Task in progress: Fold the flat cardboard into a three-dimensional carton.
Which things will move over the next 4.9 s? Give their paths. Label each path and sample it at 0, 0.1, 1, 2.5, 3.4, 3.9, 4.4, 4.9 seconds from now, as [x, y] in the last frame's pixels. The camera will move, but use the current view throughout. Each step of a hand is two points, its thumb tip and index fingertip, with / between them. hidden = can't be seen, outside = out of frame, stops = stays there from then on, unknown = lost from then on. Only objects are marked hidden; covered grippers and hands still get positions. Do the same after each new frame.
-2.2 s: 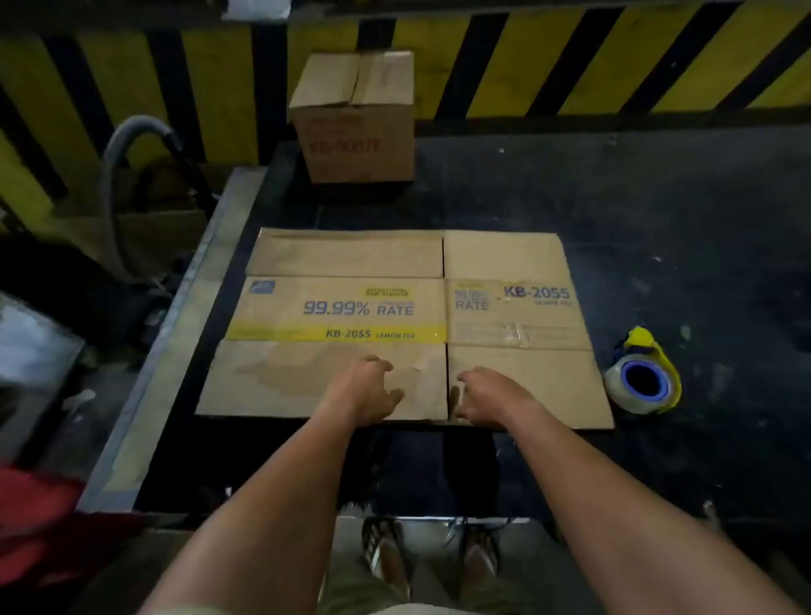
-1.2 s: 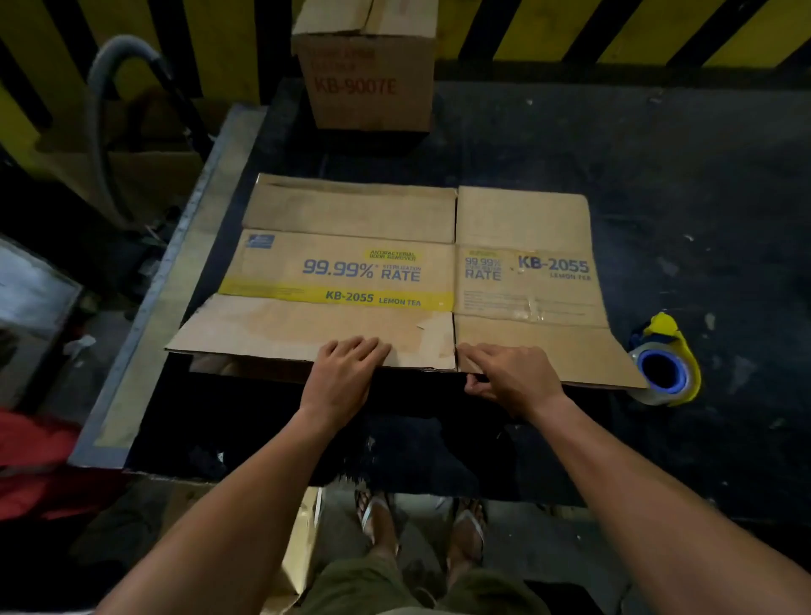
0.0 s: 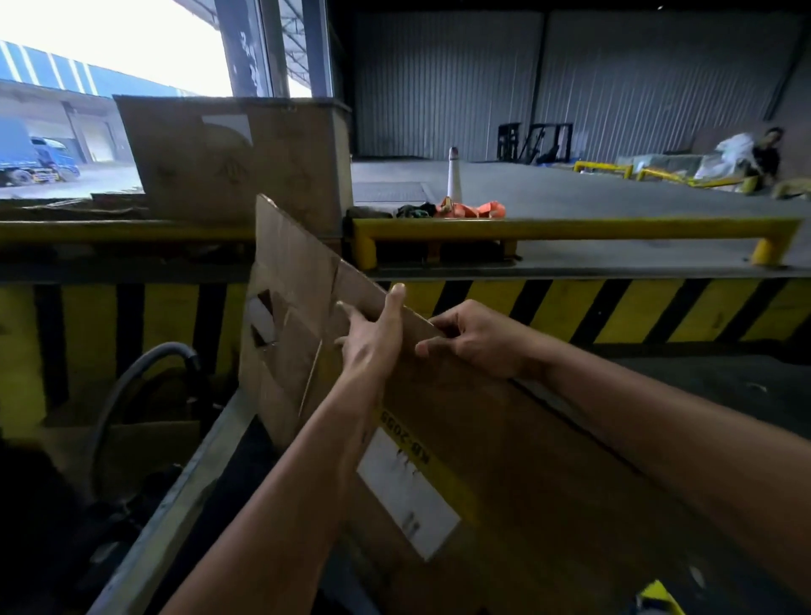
large brown cardboard carton with yellow stripe: [437, 437] [455, 445] [432, 467] [387, 411] [401, 427] [411, 447] [415, 451] [402, 464]
left hand: [397, 284]/[349, 305] [399, 293]/[351, 311] [374, 352]/[368, 369] [284, 327]/[275, 302] [315, 394]/[316, 359] [297, 373]/[297, 341] [284, 361]/[300, 332] [308, 384]/[297, 332]
right hand: [419, 344]/[415, 351] [415, 343]/[415, 354] [418, 392]/[408, 384] [486, 342]/[472, 313] [484, 359]/[472, 314] [492, 388]/[477, 329] [520, 360]/[502, 303] [495, 387]/[484, 327]

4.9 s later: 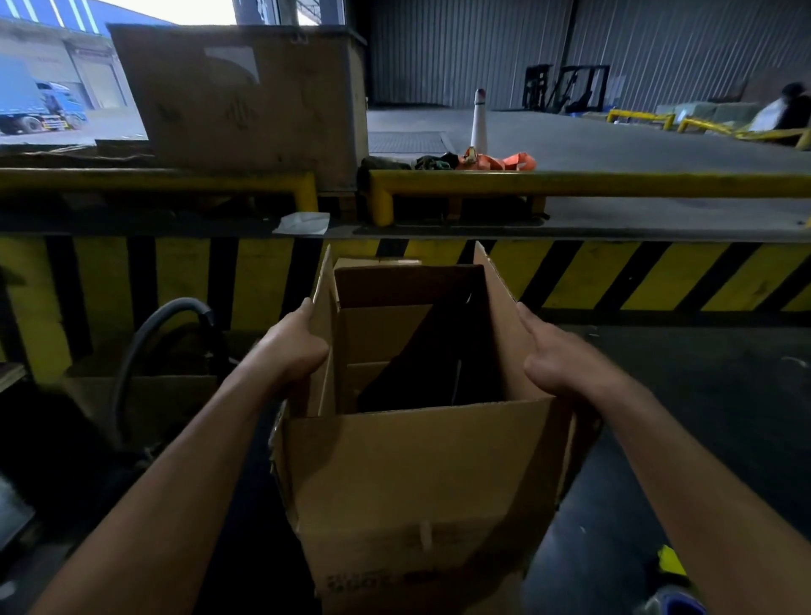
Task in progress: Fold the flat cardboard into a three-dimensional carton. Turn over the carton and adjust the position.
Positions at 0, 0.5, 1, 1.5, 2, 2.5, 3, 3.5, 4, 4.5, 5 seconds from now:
large brown cardboard carton with yellow stripe: [424, 437] [417, 440] [428, 458] [406, 445] [410, 446] [403, 440] [404, 425] [391, 422] [387, 427] [403, 441] [409, 446]
left hand: [323, 350]/[312, 293] [315, 363]/[311, 306] [304, 368]/[296, 323] [299, 354]/[284, 300] [290, 352]/[291, 307] [280, 359]/[285, 309] [293, 352]/[279, 286] [285, 351]/[274, 288] [291, 350]/[284, 283] [330, 345]/[302, 294] [384, 379]/[377, 359]
right hand: [529, 359]/[519, 293] [516, 355]/[515, 291] [527, 367]/[513, 298] [494, 356]/[499, 289] [524, 365]/[518, 290] [399, 461]/[420, 420] [368, 295]/[385, 256] [369, 341]/[377, 340] [414, 295]/[412, 249] [427, 364]/[429, 375] [406, 409]/[435, 382]

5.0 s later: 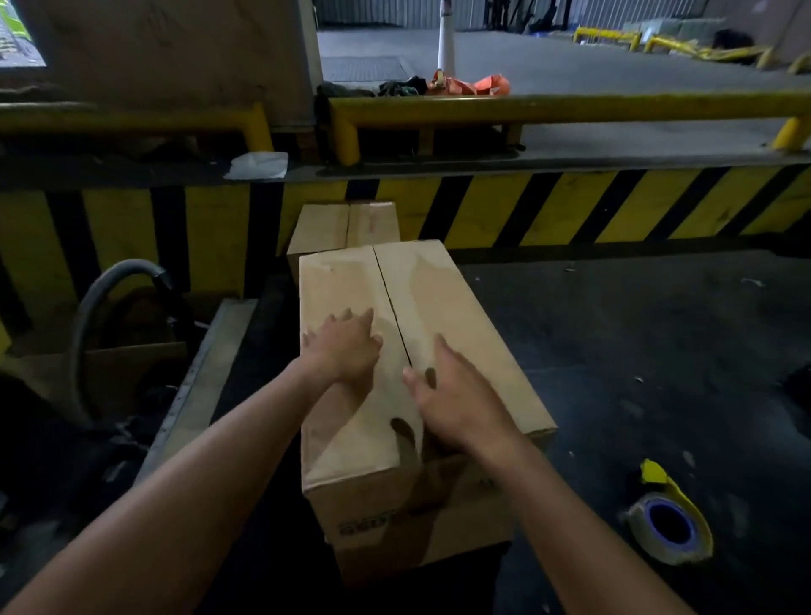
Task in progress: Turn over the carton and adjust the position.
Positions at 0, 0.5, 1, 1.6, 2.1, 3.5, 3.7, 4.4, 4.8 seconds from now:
large brown cardboard carton with yellow stripe: [412, 399] [418, 379] [423, 378] [397, 368] [411, 400] [419, 407] [404, 409] [477, 401] [483, 408]
yellow and blue tape dispenser: [669, 519] [669, 519] [669, 519] [669, 519] [669, 519] [669, 519] [669, 519] [680, 509] [686, 515]
left hand: [378, 333]/[367, 312] [371, 284]/[357, 266] [382, 261]/[350, 251] [280, 300]/[235, 308] [285, 350]/[237, 363] [339, 346]/[311, 321] [494, 348]/[473, 316] [554, 369]/[531, 332] [548, 368]/[527, 330]
right hand: [410, 364]/[436, 332] [420, 387]/[455, 365] [470, 389]/[559, 381] [508, 335]/[525, 295] [515, 330]/[538, 308] [538, 333]/[550, 310] [553, 336]/[555, 313] [649, 519]/[669, 488] [646, 527]/[684, 496]

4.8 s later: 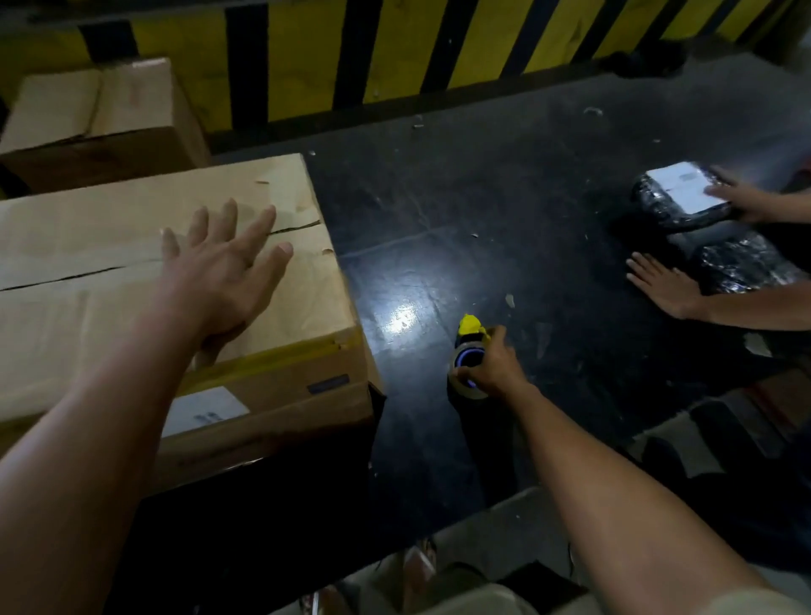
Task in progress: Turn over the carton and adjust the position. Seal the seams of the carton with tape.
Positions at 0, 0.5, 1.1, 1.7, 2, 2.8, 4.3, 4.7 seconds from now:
large brown cardboard carton with yellow stripe: [152, 317] [33, 347] outside outside outside outside stops
yellow and blue tape dispenser: [471, 359] [429, 316] [2, 216] outside outside outside outside outside
left hand: [286, 246]/[270, 203] [275, 245]/[255, 205] [46, 297]/[50, 259] outside outside outside outside outside
right hand: [452, 375]/[489, 339] [428, 320]/[442, 298] [124, 193]/[155, 134] [16, 241]/[12, 167] outside outside outside outside

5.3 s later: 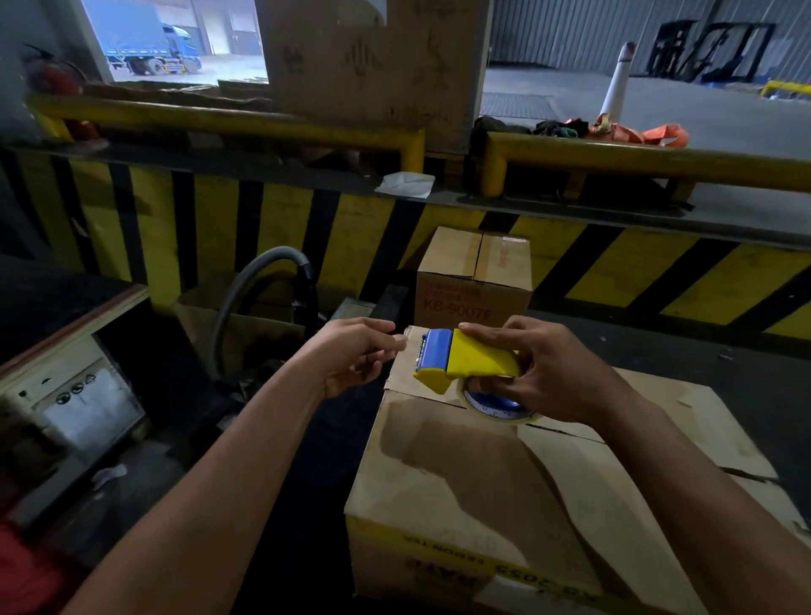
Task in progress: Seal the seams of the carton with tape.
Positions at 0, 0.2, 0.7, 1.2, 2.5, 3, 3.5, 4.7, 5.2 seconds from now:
large brown cardboard carton with yellow stripe: [564, 482] [564, 482] [564, 482] [564, 482] [564, 482] [564, 482] [564, 482] [546, 444] [550, 453]
yellow and blue tape dispenser: [478, 369] [519, 392] [492, 357] [499, 333] [476, 382] [489, 382] [486, 393] stops
left hand: [406, 345]/[398, 330] [337, 338]/[338, 333] [414, 343]/[430, 368] [419, 332]/[437, 366] [404, 364]/[407, 359] [384, 358]/[385, 359] [385, 370]/[388, 373] [395, 385]/[391, 360] [417, 405]/[414, 364]
right hand: [481, 385]/[465, 314] [501, 391]/[485, 339] [498, 373]/[475, 304] [503, 348]/[487, 276] [473, 393]/[456, 328] [481, 390]/[459, 331] [470, 395]/[450, 346] stops

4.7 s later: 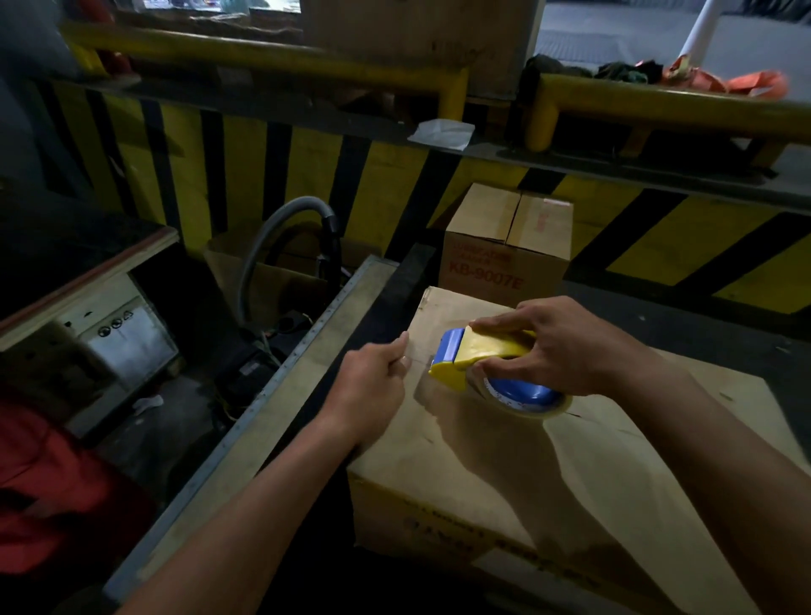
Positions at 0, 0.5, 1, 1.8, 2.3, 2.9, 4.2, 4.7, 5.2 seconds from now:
large brown cardboard carton with yellow stripe: [564, 450] [561, 455] [572, 464] [597, 487] [585, 480] [601, 485] stops
yellow and blue tape dispenser: [499, 368] [502, 367] [524, 364] [588, 402] [598, 390] [598, 406] [692, 443] [779, 455] [783, 480]
left hand: [405, 352]/[404, 325] [427, 376]/[428, 331] [431, 377]/[430, 336] [444, 388]/[458, 323] [505, 394]/[485, 337] [514, 402]/[495, 348] [578, 439]/[576, 388] [575, 434]/[574, 383] [645, 464]/[637, 408]
right hand: [479, 365]/[465, 315] [483, 367]/[469, 311] [511, 364]/[483, 319] [570, 391]/[541, 339] [584, 385]/[552, 334] [579, 396]/[547, 348] [668, 429]/[632, 371] [756, 443]/[706, 379] [754, 461]/[707, 399]

